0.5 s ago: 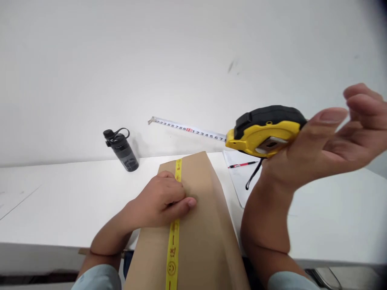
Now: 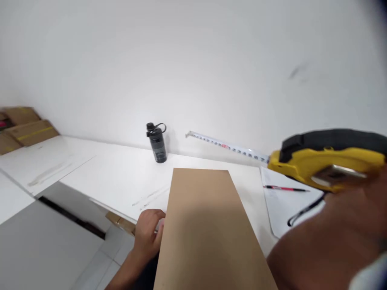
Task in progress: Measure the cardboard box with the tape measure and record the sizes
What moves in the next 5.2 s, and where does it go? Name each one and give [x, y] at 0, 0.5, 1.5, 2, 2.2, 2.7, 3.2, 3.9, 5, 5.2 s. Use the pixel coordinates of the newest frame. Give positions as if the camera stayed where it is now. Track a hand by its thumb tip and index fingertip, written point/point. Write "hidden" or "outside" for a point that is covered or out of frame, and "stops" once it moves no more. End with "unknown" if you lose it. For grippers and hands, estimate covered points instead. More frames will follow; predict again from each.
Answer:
yellow and black tape measure: hidden hidden [328, 164] [293, 163] [269, 158] [246, 156] [262, 156] [271, 152] [312, 163] [308, 163]
cardboard box with yellow tape: [209, 234] [235, 252] [214, 178] [217, 175] [220, 177] [218, 178] [227, 180] [226, 177] stops
left hand: [163, 221]/[163, 218] [179, 276]/[201, 231] [228, 190]/[217, 173] [218, 195]/[217, 180] [194, 177]/[186, 162] [183, 169]/[178, 156] [193, 172]/[189, 154] [196, 164]/[194, 157] stops

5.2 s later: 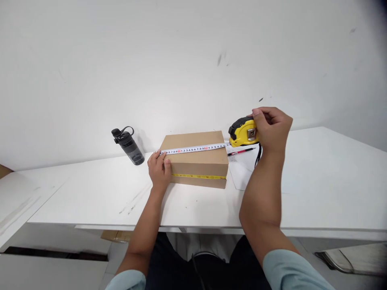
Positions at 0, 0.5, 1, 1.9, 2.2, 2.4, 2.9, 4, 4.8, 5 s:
yellow and black tape measure: [245, 132] [237, 133] [243, 132] [251, 133] [250, 133] [253, 131] [250, 131] [246, 131] stops
left hand: [166, 160]/[166, 153] [165, 161]/[165, 154] [163, 162]/[151, 153] [157, 163]/[158, 156] [157, 163]/[150, 150] [162, 163]/[149, 149] [163, 161]/[153, 150] [168, 162]/[159, 150] [169, 162]/[162, 151] [170, 162]/[163, 151]
right hand: [253, 111]/[251, 113] [242, 113]/[241, 117] [254, 112]/[251, 117] [265, 115]/[260, 115] [265, 114]/[261, 117] [274, 110]/[264, 116] [271, 109]/[260, 117] [269, 107]/[256, 117] [267, 109]/[254, 118] [267, 110]/[255, 118]

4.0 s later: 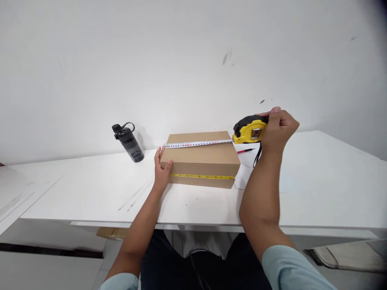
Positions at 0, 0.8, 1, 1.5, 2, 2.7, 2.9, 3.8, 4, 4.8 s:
yellow and black tape measure: [249, 130] [248, 131] [249, 131] [250, 132] [249, 131] [233, 133] [231, 134] [217, 135] [217, 133] [224, 133]
left hand: [170, 159]/[160, 147] [172, 159]/[163, 148] [172, 159]/[164, 149] [173, 159]/[166, 149] [172, 159]/[165, 148] [162, 155]/[154, 155] [160, 154]/[153, 155] [168, 158]/[158, 154] [169, 158]/[158, 154] [170, 159]/[161, 153]
right hand: [274, 108]/[259, 118] [271, 109]/[257, 118] [271, 110]/[258, 118] [270, 111]/[262, 120] [269, 110]/[260, 118] [245, 108]/[244, 121] [243, 109]/[241, 122] [220, 111]/[220, 122] [225, 109]/[222, 121] [287, 105]/[276, 94]

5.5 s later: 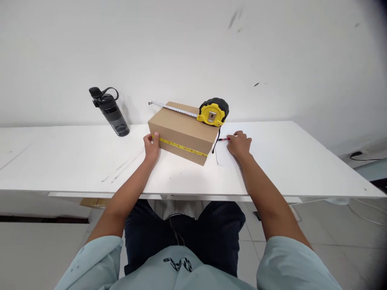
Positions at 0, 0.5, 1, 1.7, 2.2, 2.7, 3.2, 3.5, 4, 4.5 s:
red and black pen: [226, 139] [249, 120] [240, 138] [234, 138] stops
right hand: [231, 142]/[227, 138] [245, 126]/[241, 126] [236, 128]/[223, 138] [219, 132]/[221, 142] [219, 133]/[221, 142] [219, 134]/[222, 143] [220, 135]/[221, 143] stops

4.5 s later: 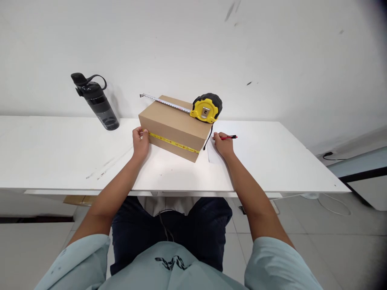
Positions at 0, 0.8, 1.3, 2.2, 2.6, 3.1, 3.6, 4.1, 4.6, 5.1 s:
red and black pen: [226, 138] [226, 136] [225, 137] [226, 137] [227, 137] [226, 137] [226, 137] [227, 137] [226, 138] [215, 142]
right hand: [214, 132]/[213, 140] [214, 132]/[214, 140] [214, 133]/[214, 141] [216, 133]/[215, 141] [215, 133]/[215, 141] [216, 134]/[215, 141] [217, 134]/[216, 141] [217, 134]/[216, 140] [216, 132]/[216, 140] [219, 139]/[221, 132]

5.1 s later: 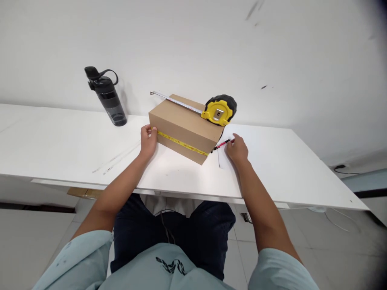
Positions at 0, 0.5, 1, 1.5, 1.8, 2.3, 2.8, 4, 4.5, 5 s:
yellow and black tape measure: [220, 110] [217, 113] [239, 119] [244, 123] [246, 129] [245, 129] [245, 130] [246, 128] [243, 125] [252, 126]
left hand: [154, 126]/[151, 126] [157, 128]/[156, 129] [158, 128]/[157, 129] [156, 128]/[156, 126] [157, 131]/[155, 121] [155, 131]/[151, 118] [156, 133]/[153, 122] [154, 106]/[158, 109] stops
right hand: [228, 141]/[230, 134] [220, 118]/[233, 107] [250, 121]/[252, 115] [259, 126]/[266, 117] [256, 137]/[269, 122] [259, 134]/[270, 121] [259, 133]/[268, 122] [263, 136]/[277, 121] [267, 130]/[277, 121] [275, 130]/[294, 122]

